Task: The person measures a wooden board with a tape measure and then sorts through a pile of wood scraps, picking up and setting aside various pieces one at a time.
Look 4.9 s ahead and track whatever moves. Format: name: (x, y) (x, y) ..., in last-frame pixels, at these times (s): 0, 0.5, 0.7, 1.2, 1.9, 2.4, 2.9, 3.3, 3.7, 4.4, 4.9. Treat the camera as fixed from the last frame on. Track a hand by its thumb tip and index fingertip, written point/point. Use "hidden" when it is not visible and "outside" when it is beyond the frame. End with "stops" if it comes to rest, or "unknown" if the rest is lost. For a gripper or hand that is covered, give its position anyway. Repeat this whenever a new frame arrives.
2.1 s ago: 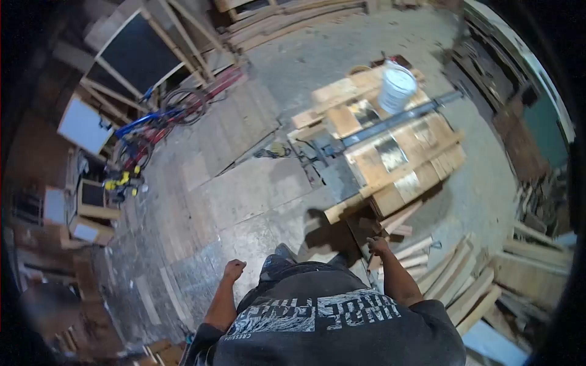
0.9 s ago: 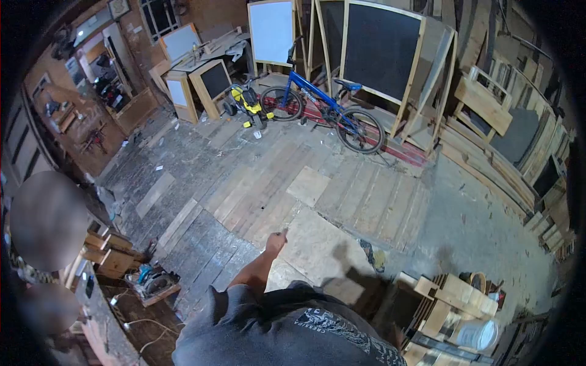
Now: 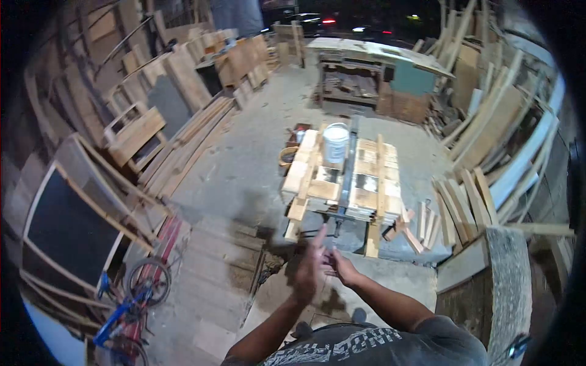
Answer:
left hand: (318, 251)/(323, 228) (432, 312)/(437, 293) (454, 334)/(460, 329) (511, 342)/(508, 355) (490, 339)/(487, 343) (428, 327)/(419, 328) (374, 308)/(364, 313) (399, 260)/(391, 265) (426, 182)/(419, 187) (430, 146)/(422, 147) (403, 121)/(399, 125)
right hand: (326, 252)/(321, 254) (475, 319)/(452, 309) (480, 364)/(486, 343) outside outside (488, 346)/(483, 348) (491, 283)/(487, 286) (505, 251)/(501, 253) (490, 216)/(489, 219) (437, 100)/(435, 102) (470, 135)/(471, 140)

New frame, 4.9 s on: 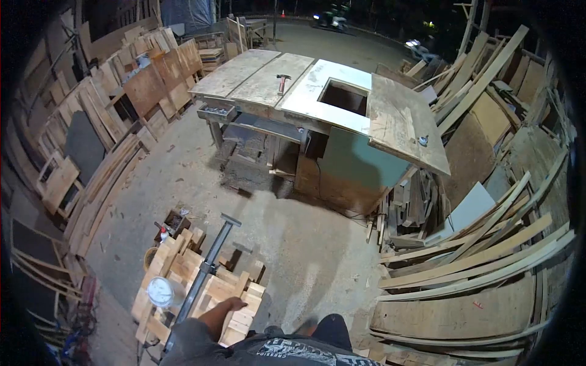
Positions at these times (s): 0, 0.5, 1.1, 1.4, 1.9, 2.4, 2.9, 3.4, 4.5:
blue tape measure: (423, 141) (423, 141) (421, 142) (422, 147) (352, 115) (356, 213) (340, 292) (247, 312) (225, 301)
left hand: (247, 309)/(244, 306) (295, 234)/(289, 239) (292, 192)/(291, 198) (309, 201)/(305, 209) (349, 156)/(343, 159) (375, 215)/(365, 222) (399, 344)/(393, 342) outside (242, 356)/(253, 361)
right hand: (374, 349)/(374, 351) (396, 244)/(397, 246) (422, 141)/(424, 133) (423, 140)/(421, 134) (362, 112)/(356, 110) (387, 206)/(364, 215) (360, 283)/(345, 303) (258, 324)/(252, 318) (225, 310)/(222, 308)

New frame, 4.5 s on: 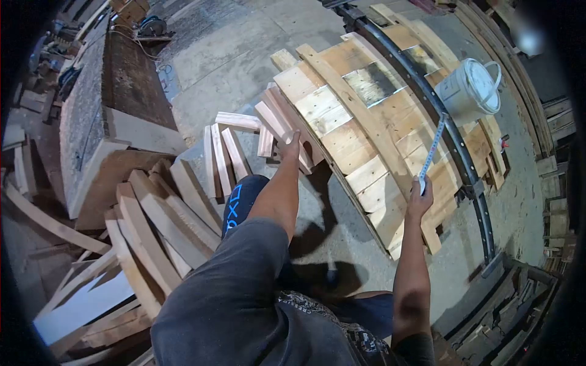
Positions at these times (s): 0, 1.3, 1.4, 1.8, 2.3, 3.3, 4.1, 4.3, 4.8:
blue tape measure: (422, 186) (421, 188) (421, 188) (435, 208) (401, 258) (402, 252) (395, 230) (392, 233) (411, 241)
bunch of short pinkish wooden boards: (282, 125) (309, 175) (327, 183) (401, 189) (399, 191) (404, 207) (403, 204) (402, 205) (403, 211)
left hand: (299, 133)/(278, 144) (308, 185)/(311, 190) (322, 202)/(322, 203) (390, 211)/(379, 175) (396, 193)/(382, 175) (393, 215)/(399, 202) (391, 211)/(401, 198) (391, 214)/(402, 192) (393, 232)/(409, 200)
right hand: (417, 178)/(421, 175) (423, 186)/(430, 181) (424, 187)/(431, 182) (450, 211)/(449, 204) (420, 264)/(417, 256) (418, 256)/(415, 248) (413, 234)/(406, 226) (409, 235)/(405, 229) (425, 245)/(422, 240)

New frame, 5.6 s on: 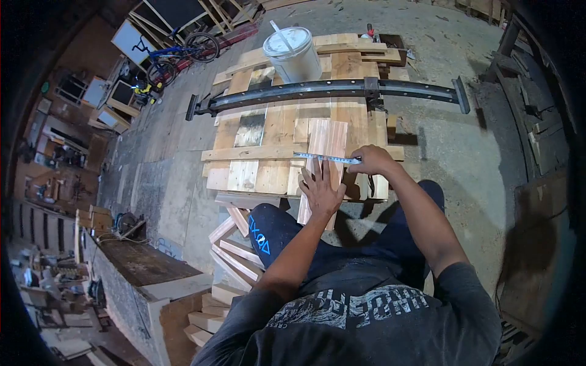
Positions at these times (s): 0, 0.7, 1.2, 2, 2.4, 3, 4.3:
blue tape measure: (355, 162) (424, 178) (457, 186) (377, 160) (369, 159) (368, 162) (382, 166)
right hand: (352, 173)/(354, 161) (417, 189)/(417, 171) (450, 196)/(448, 179) (371, 168)/(371, 160) (361, 167)/(363, 160) (360, 169)/(362, 161) (374, 174)/(376, 161)

